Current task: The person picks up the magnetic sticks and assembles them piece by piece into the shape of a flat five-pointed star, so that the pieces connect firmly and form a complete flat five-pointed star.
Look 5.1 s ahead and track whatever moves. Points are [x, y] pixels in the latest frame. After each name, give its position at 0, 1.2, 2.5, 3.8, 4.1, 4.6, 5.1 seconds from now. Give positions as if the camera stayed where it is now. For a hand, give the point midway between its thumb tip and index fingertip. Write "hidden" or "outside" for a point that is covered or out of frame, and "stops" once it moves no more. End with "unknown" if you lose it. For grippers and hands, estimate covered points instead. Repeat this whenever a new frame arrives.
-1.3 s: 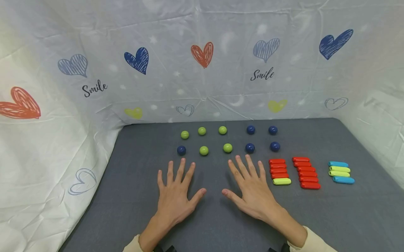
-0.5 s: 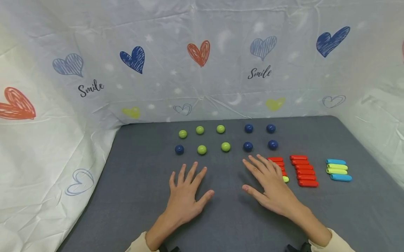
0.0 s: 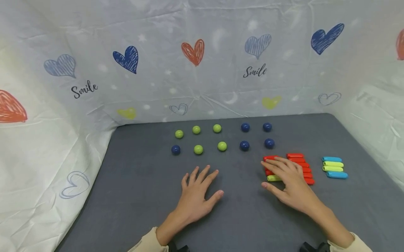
yellow-green magnetic stick: [274, 178] [269, 182] [225, 189] [209, 183] [209, 183] [207, 180] [204, 179]
green magnetic ball: [222, 146] [222, 146] [222, 146] [219, 150] [216, 160] [220, 177] [218, 181]
left hand: [220, 182] [248, 189] [221, 193] [207, 187] [207, 186] [206, 184] [206, 181]
right hand: [260, 175] [272, 184] [228, 192] [217, 151] [214, 161] [218, 179] [218, 183]

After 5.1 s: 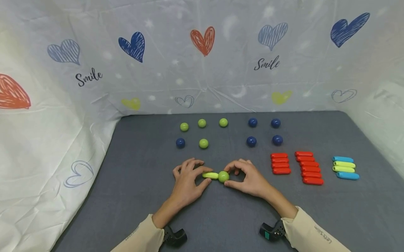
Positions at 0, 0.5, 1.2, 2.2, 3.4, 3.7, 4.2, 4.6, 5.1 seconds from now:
yellow-green magnetic stick: [210, 175] [210, 176] [210, 175] [214, 178] [220, 174] stops
green magnetic ball: [223, 176] [223, 177] [222, 177] [227, 179] [234, 175] stops
dark blue magnetic ball: [181, 143] [181, 143] [181, 143] [181, 143] [181, 143] [181, 143] [182, 145] [189, 151] [187, 150]
left hand: [210, 176] [211, 177] [211, 177] [213, 179] [187, 158] [177, 148] [180, 145] [187, 152] [186, 150]
right hand: [223, 179] [222, 178] [225, 171] [215, 182] [220, 177] stops

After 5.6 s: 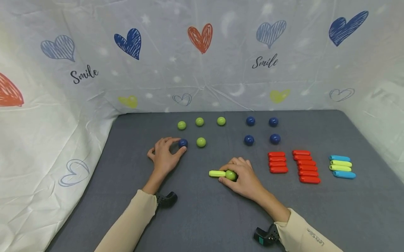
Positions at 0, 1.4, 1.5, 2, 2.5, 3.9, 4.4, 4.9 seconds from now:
yellow-green magnetic stick: [217, 174] [213, 175] [213, 174] [212, 175] [210, 173] [205, 169] [206, 170] [210, 167]
green magnetic ball: [231, 175] [227, 176] [226, 177] [221, 180] [211, 185] [196, 176] [195, 177] [199, 176]
left hand: [181, 144] [210, 177] [210, 176] [210, 174] [207, 169] [205, 169] [205, 172] [209, 176]
right hand: [217, 177] [218, 179] [219, 180] [216, 183] [216, 181] [269, 153] [274, 154] [273, 154]

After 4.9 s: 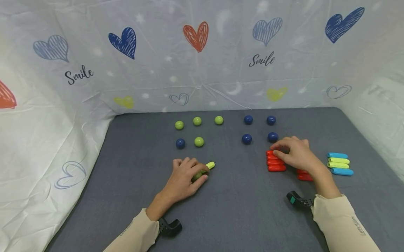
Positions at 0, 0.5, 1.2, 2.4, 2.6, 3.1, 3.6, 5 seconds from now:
yellow-green magnetic stick: [208, 167] [203, 164] [202, 174] [201, 174] [200, 172] [201, 171] [197, 173] hidden
green magnetic ball: [197, 176] [210, 176] [213, 176] [212, 174] [211, 172] [211, 173] [204, 177] [199, 178]
red magnetic stick: [272, 153] [272, 153] [266, 151] [258, 155] [255, 156] [227, 169] [218, 176] [213, 180]
red magnetic stick: [274, 157] [274, 157] [264, 160] [263, 166] stops
right hand: [271, 152] [273, 152] [261, 151] [257, 156] [255, 156] [226, 170] [218, 177] [240, 141]

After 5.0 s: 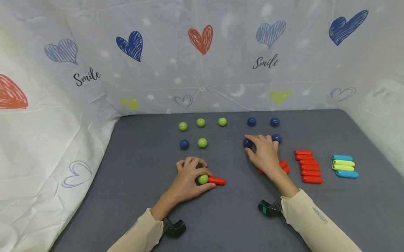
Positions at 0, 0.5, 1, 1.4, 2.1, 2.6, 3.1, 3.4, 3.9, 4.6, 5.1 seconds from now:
green magnetic ball: [203, 178] [201, 177] [200, 177] [207, 175] [211, 172] [211, 173] [214, 175] [215, 175] [216, 176] [205, 177] [203, 177]
dark blue magnetic ball: [247, 143] [235, 164] [228, 173] [232, 165] [233, 161] [233, 161] [234, 161] [235, 162] [236, 163] [232, 169] [230, 174]
red magnetic stick: [217, 181] [215, 177] [214, 176] [220, 170] [223, 168] [223, 167] [224, 167] [225, 168] [226, 169] [218, 173] [217, 176]
left hand: [213, 182] [211, 179] [210, 178] [212, 176] [208, 174] [209, 177] stops
right hand: [244, 143] [230, 164] [222, 176] [227, 166] [230, 163] [232, 162] [230, 163] [228, 164] [229, 164] [225, 170] [223, 175]

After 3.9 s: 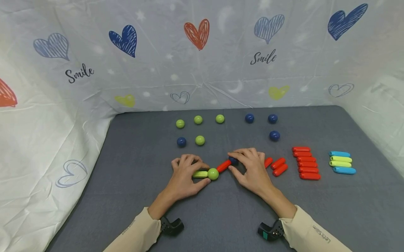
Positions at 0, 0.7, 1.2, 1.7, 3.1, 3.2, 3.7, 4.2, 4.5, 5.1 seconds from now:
yellow-green magnetic stick: [201, 174] hidden hidden hidden hidden hidden [203, 183] [210, 190] [217, 194] [224, 201]
green magnetic ball: [213, 174] [203, 174] [201, 175] [198, 172] [199, 172] [200, 173] [216, 182] [223, 189] [232, 191] [238, 196]
dark blue magnetic ball: [234, 160] [229, 167] [228, 171] [225, 175] [227, 171] [227, 169] [232, 161] [236, 164] [240, 164] [242, 166]
red magnetic stick: [223, 167] [216, 171] [215, 173] [212, 174] [213, 171] [214, 171] [225, 171] [230, 177] [235, 179] [240, 183]
red magnetic stick: [268, 163] [268, 163] [268, 163] [268, 163] [233, 160] [232, 160] [227, 152] [228, 154] [230, 156] [232, 160]
left hand: [209, 175] [209, 175] [208, 175] [206, 173] [208, 172] [209, 172] [216, 181] [222, 190] [210, 171] [179, 147]
right hand: [227, 161] [223, 167] [221, 173] [231, 172] [231, 160] [227, 162] [229, 159] [227, 159] [231, 159] [230, 162]

